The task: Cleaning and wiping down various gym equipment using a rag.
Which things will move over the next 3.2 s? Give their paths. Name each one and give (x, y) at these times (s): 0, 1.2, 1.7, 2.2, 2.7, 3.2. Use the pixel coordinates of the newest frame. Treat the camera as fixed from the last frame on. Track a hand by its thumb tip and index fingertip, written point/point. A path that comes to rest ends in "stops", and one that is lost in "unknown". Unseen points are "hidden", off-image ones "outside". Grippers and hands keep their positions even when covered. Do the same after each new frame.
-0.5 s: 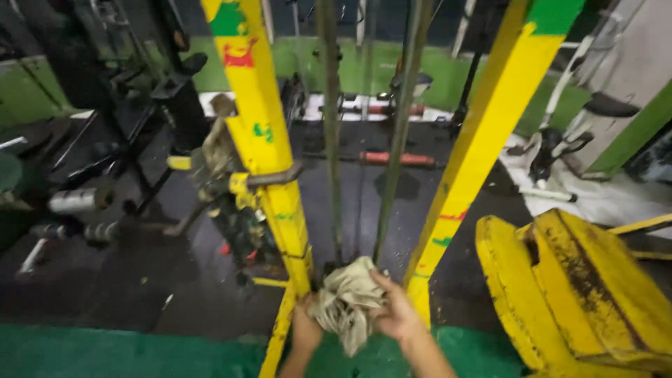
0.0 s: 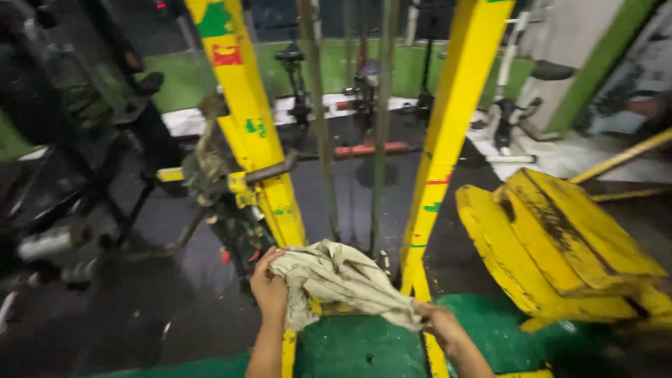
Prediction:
beige cleaning rag: (338, 281) (468, 255) (480, 51) outside outside outside
left hand: (280, 269)/(283, 255) (441, 234)/(455, 216) (431, 56)/(422, 31) (430, 49)/(426, 28) outside outside
right hand: (415, 304)/(408, 305) (496, 234)/(458, 228) (471, 77)/(465, 64) outside (459, 14)/outside outside

